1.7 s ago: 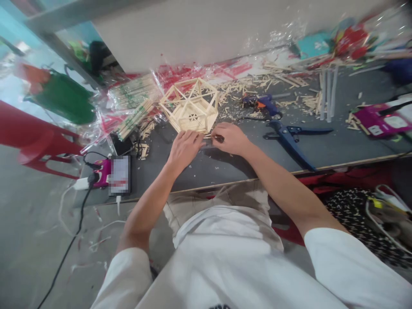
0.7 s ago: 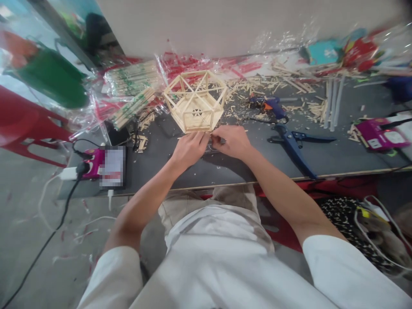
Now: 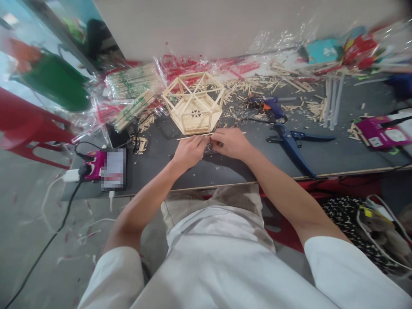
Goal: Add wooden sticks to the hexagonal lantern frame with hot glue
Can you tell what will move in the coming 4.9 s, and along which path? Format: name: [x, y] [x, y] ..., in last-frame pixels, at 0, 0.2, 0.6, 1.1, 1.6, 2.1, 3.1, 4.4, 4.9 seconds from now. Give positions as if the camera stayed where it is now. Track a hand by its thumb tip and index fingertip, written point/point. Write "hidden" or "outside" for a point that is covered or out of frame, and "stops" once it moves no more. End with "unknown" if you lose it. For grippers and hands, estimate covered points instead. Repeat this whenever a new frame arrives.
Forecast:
thin wooden stick: [210, 136] [211, 135] [209, 134] [205, 136] [206, 138] [207, 139] [208, 138] [228, 126] [231, 124]
right hand: [214, 142]/[214, 145] [213, 142]/[213, 145] [212, 142]/[212, 145] [212, 143]/[214, 147] [212, 143]/[214, 147] [213, 144]/[213, 147] [213, 145]/[213, 147] [291, 154]/[304, 134] [296, 159]/[300, 140]

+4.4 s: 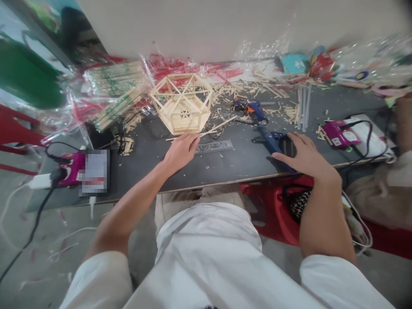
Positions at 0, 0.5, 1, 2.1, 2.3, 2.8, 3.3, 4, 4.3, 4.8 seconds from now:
blue-handled cutting shears: [278, 146] [274, 147] [244, 149] [263, 146] [267, 144] stops
thin wooden stick: [217, 127] [220, 125] [217, 116] [214, 107] [214, 107] [214, 107] [197, 133] [211, 127] stops
left hand: [197, 140]/[200, 137] [196, 139]/[201, 136] [197, 139]/[199, 135] [187, 133]/[190, 132] [183, 132]/[189, 127] [188, 135]/[192, 130] [188, 136]/[192, 134] [179, 128]/[178, 130] stops
right hand: [273, 154]/[282, 135] [277, 158]/[280, 141] [243, 160]/[238, 146] [262, 153]/[266, 137] [264, 154]/[268, 136] [237, 136]/[234, 130] [201, 137]/[198, 137] [212, 129]/[210, 131] [211, 130]/[210, 133] [212, 130]/[211, 134]

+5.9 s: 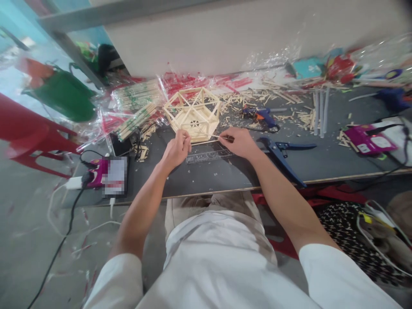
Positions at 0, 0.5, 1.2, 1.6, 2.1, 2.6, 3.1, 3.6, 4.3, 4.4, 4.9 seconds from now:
clear plastic ruler: [209, 156] [210, 156] [209, 150] stops
thin wooden stick: [219, 136] [220, 134] [204, 144] [205, 139] [204, 141] [203, 141] [202, 142] [202, 143] [203, 143] [204, 142] [207, 142]
left hand: [189, 140]/[189, 139] [196, 165]/[197, 156] [194, 140]/[191, 139] [198, 140]/[196, 140] stops

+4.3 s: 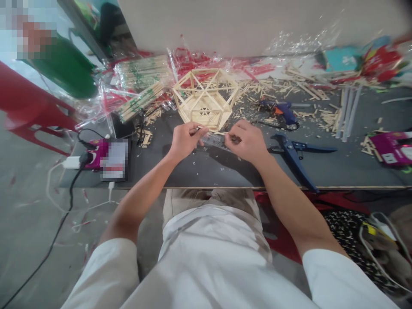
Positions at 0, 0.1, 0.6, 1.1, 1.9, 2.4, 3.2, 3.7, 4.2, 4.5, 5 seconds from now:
right hand: [228, 135]/[229, 140] [228, 135]/[229, 140] [228, 135]/[230, 141] [226, 135]/[221, 137] stops

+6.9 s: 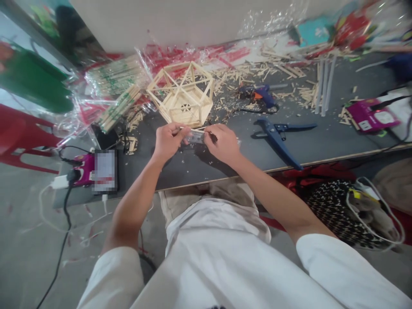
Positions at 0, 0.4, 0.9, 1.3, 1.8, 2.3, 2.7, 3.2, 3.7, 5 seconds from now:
clear plastic ruler: [198, 137] [198, 137] [199, 139] [201, 139] [199, 146] stops
left hand: [191, 127]/[188, 131] [191, 127]/[189, 131] [189, 132]/[187, 135] [196, 138]/[195, 136] [193, 139]/[197, 136] [189, 142]/[192, 142] [189, 142]/[193, 142] [189, 142]/[192, 142] [189, 141]/[194, 140] [191, 138]/[193, 138]
right hand: [206, 134]/[203, 136] [206, 134]/[203, 135] [206, 135]/[203, 139] [204, 138]/[201, 141] [202, 137]/[200, 142] [200, 139]/[194, 140] [201, 138]/[196, 140] [200, 138]/[196, 141] [200, 138]/[195, 140] [200, 137]/[195, 138]

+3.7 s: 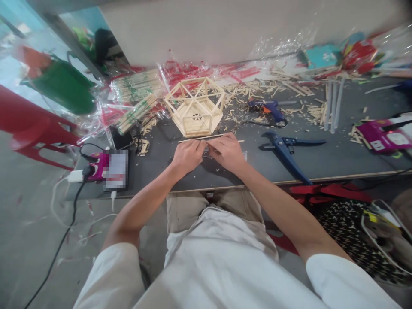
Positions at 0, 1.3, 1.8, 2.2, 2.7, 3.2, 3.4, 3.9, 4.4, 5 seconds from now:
thin wooden stick: [207, 142] [208, 142] [208, 142] [206, 142] [206, 142] [208, 144] [210, 146] [217, 143] [225, 132] [228, 128]
left hand: [199, 147]/[203, 146] [201, 144]/[203, 144] [199, 145]/[203, 144] [200, 144]/[203, 145] [200, 145]/[202, 144] [202, 145]/[204, 147] [203, 146]/[206, 147] [204, 145]/[209, 143] [205, 141]/[208, 136] [206, 141]/[208, 139]
right hand: [210, 144]/[205, 146] [210, 143]/[204, 144] [210, 144]/[204, 145] [210, 143]/[204, 144] [209, 144]/[203, 144] [210, 145]/[204, 146] [210, 146]/[205, 147] [225, 144]/[219, 138] [289, 163]/[300, 139] [290, 159]/[298, 142]

